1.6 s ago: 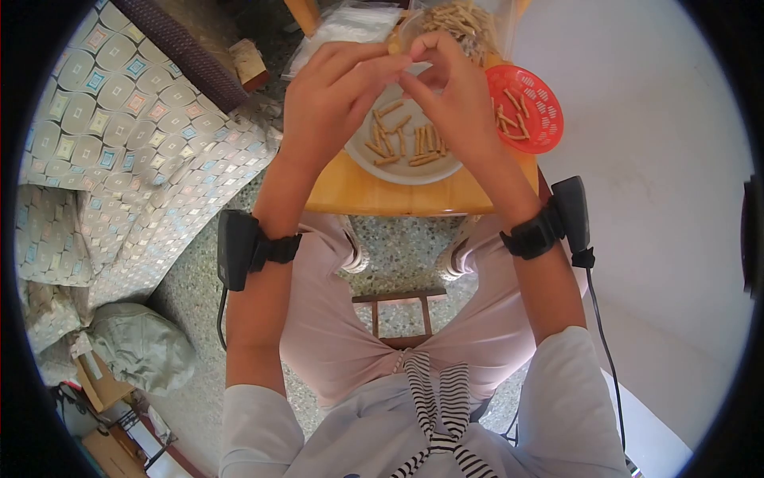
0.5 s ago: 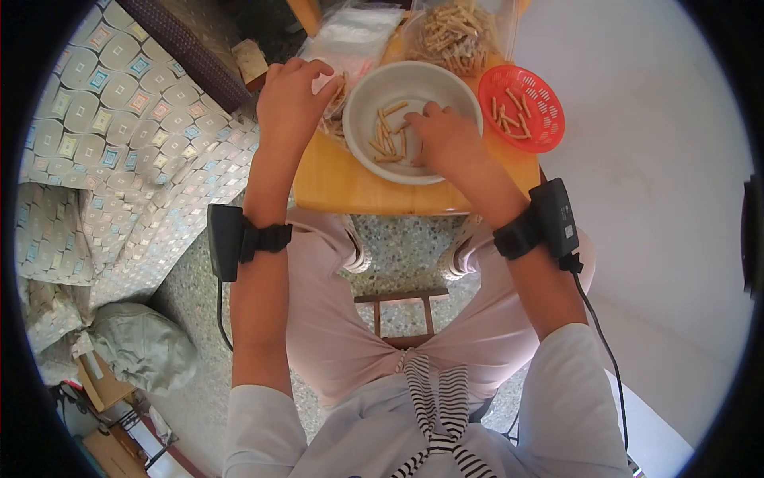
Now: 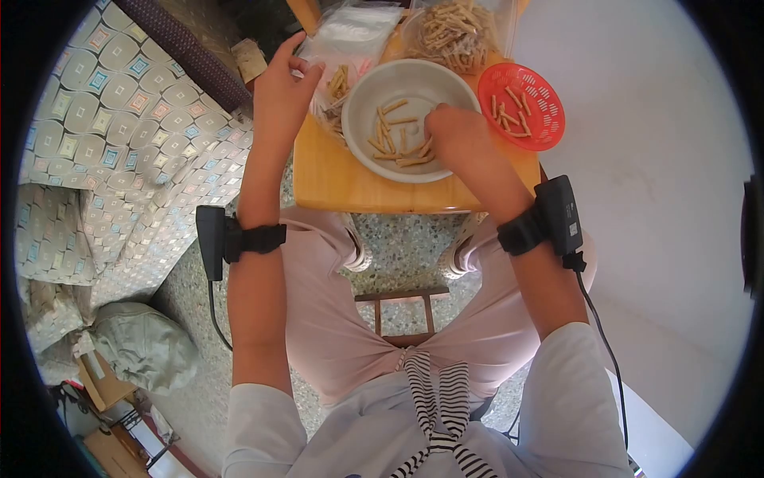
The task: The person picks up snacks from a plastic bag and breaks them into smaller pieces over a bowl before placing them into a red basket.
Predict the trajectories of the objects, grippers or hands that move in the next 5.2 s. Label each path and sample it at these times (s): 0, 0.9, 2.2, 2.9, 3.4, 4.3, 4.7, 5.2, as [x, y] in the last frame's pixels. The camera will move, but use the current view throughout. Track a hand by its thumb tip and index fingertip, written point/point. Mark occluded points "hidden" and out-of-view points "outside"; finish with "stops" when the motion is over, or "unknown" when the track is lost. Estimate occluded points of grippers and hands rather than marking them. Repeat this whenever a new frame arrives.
tan snack stick: hidden [387, 87] [404, 78] [410, 81] hidden hidden hidden hidden
left hand: [324, 68]/[304, 36] [339, 65]/[327, 39] [387, 81]/[391, 66] [403, 94]/[400, 78] [333, 59]/[328, 52] [360, 104]/[363, 78] [372, 106]/[377, 75] [379, 85]/[382, 67]
right hand: [440, 134]/[432, 135] [400, 95]/[409, 88] [417, 88]/[422, 78] [419, 91]/[424, 80] [416, 161]/[409, 131] [401, 106]/[404, 96] [390, 86]/[394, 75] [393, 78]/[401, 64]

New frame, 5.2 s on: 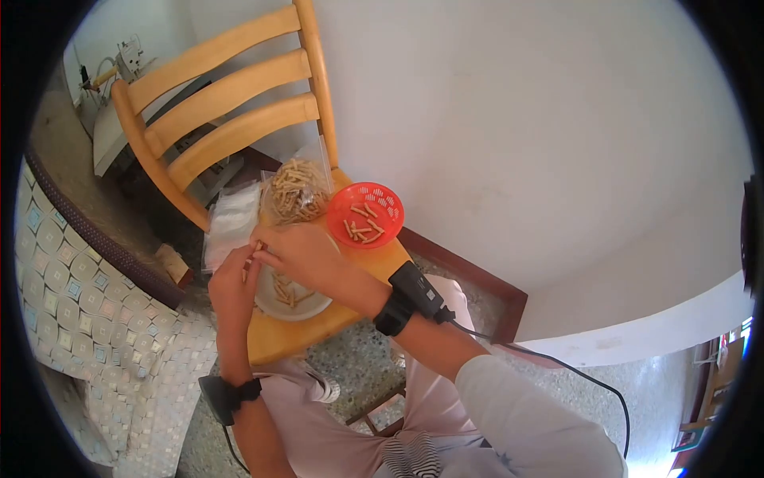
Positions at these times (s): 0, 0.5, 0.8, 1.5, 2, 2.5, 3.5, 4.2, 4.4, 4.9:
tan snack stick: [259, 246] [253, 244] [258, 243] hidden hidden [221, 250] [231, 253] hidden hidden hidden
left hand: [258, 262]/[254, 249] [248, 259]/[245, 246] [259, 250]/[255, 242] [259, 257]/[258, 248] [231, 262]/[233, 253] [210, 259]/[213, 252] [212, 260]/[215, 247] [212, 258]/[214, 246] [210, 256]/[212, 246] [204, 258]/[204, 244]
right hand: [258, 258]/[260, 246] [254, 255]/[249, 243] [262, 245]/[257, 231] [254, 264]/[249, 255] [248, 253]/[259, 246] [238, 267]/[243, 257] [240, 264]/[245, 251] [241, 270]/[244, 259] [241, 271]/[244, 264] [235, 267]/[236, 265]

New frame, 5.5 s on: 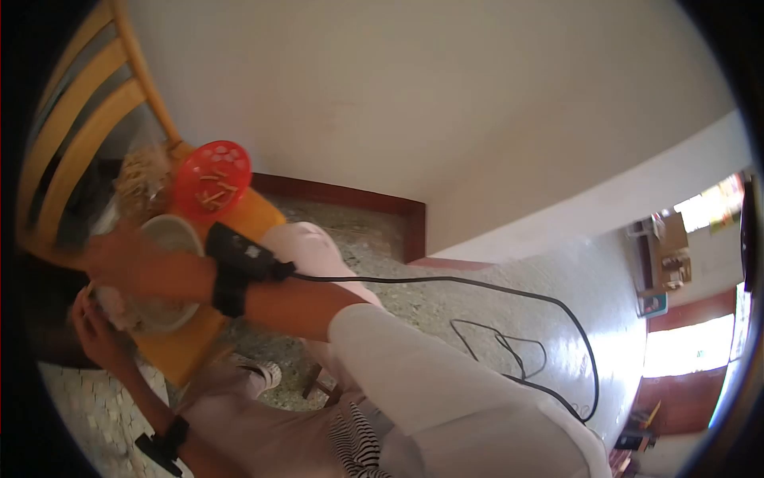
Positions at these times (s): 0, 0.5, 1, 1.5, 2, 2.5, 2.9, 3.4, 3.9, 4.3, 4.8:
left hand: [85, 302]/[83, 290] [98, 295]/[92, 289] [97, 283]/[107, 286] [95, 289]/[92, 282] [115, 289]/[107, 279] [86, 293]/[91, 290] [111, 311]/[106, 304] [126, 291]/[122, 280] [131, 282]/[122, 273] [109, 275]/[101, 261] [115, 279]/[108, 264]
right hand: [99, 288]/[96, 279] [103, 280]/[101, 273] [116, 276]/[112, 267] [108, 271]/[107, 267] [113, 281]/[105, 276] [111, 272]/[112, 267] [189, 273]/[179, 271] [178, 272]/[177, 272] [118, 267]/[113, 266] [104, 266]/[101, 252] [123, 266]/[114, 255]

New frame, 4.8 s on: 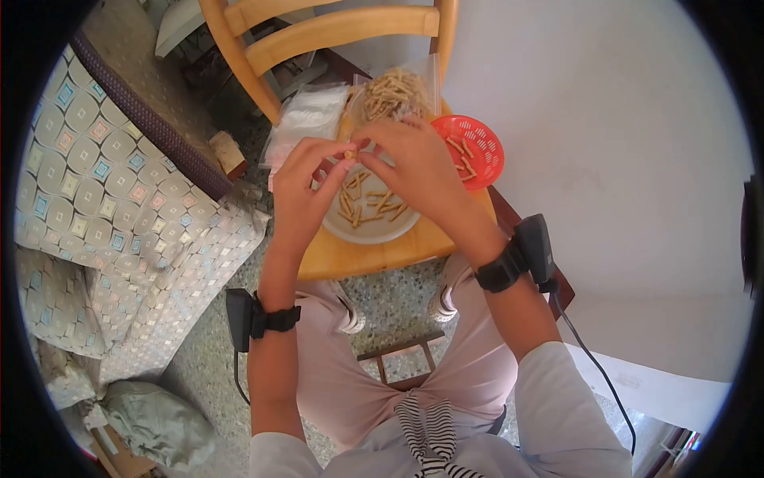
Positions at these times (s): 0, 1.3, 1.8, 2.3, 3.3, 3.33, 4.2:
left hand: [347, 165]/[351, 148] [292, 169]/[277, 180] [296, 159]/[284, 170] [343, 164]/[336, 153] [345, 167]/[336, 157] [345, 167]/[336, 157] [311, 148]/[308, 140]
right hand: [361, 161]/[360, 145] [377, 203]/[363, 165] [379, 208]/[371, 200] [352, 156]/[349, 140] [355, 161]/[354, 149] [354, 164]/[353, 151] [351, 184]/[346, 162]

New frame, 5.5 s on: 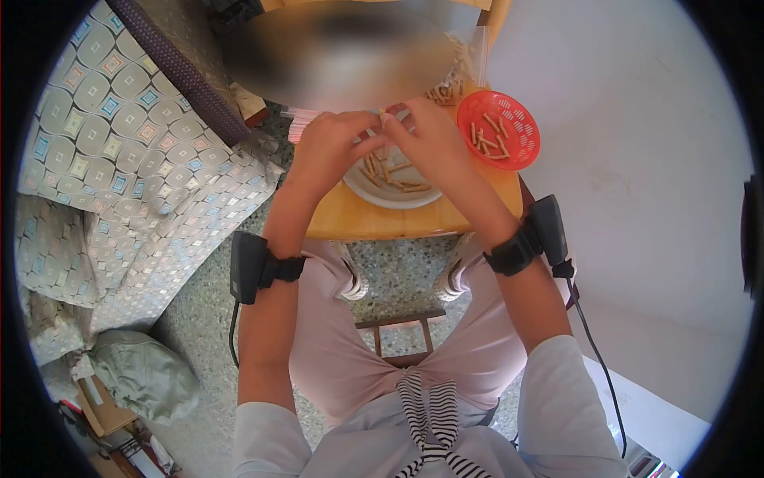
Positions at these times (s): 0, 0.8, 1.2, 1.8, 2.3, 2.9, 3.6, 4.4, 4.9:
left hand: [386, 145]/[379, 130] [384, 131]/[380, 118] [364, 124]/[357, 107] [330, 123]/[332, 117] [335, 121]/[339, 108] [373, 141]/[379, 121] [375, 116]/[374, 103] [321, 126]/[321, 110] [363, 135]/[367, 107]
right hand: [383, 121]/[386, 111] [379, 139]/[380, 120] [374, 117]/[379, 105] [389, 163]/[378, 142] [400, 172]/[401, 163] [377, 135]/[375, 125] [390, 124]/[395, 114] [406, 185]/[400, 171] [387, 136]/[388, 131]

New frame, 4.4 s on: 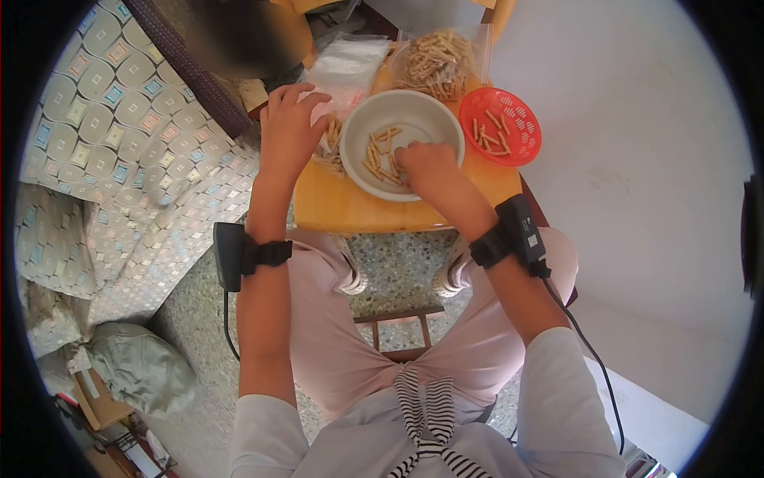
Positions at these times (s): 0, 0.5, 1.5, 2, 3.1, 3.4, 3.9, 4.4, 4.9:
tan snack stick: hidden [385, 135] [387, 105] [385, 104] hidden hidden hidden hidden hidden
left hand: [325, 118]/[325, 102] [367, 128]/[371, 100] [385, 116]/[384, 103] [383, 123]/[379, 108] [392, 102]/[386, 99] [399, 106]/[394, 101] [400, 101]/[389, 96] [412, 108]/[406, 98] [401, 95]/[400, 81]
right hand: [407, 179]/[402, 165] [391, 130]/[391, 125] [385, 115]/[390, 104] [388, 116]/[390, 102] [382, 142]/[388, 125] [390, 137]/[395, 118] [397, 117]/[396, 108] [408, 117]/[407, 107] [406, 101]/[402, 83]

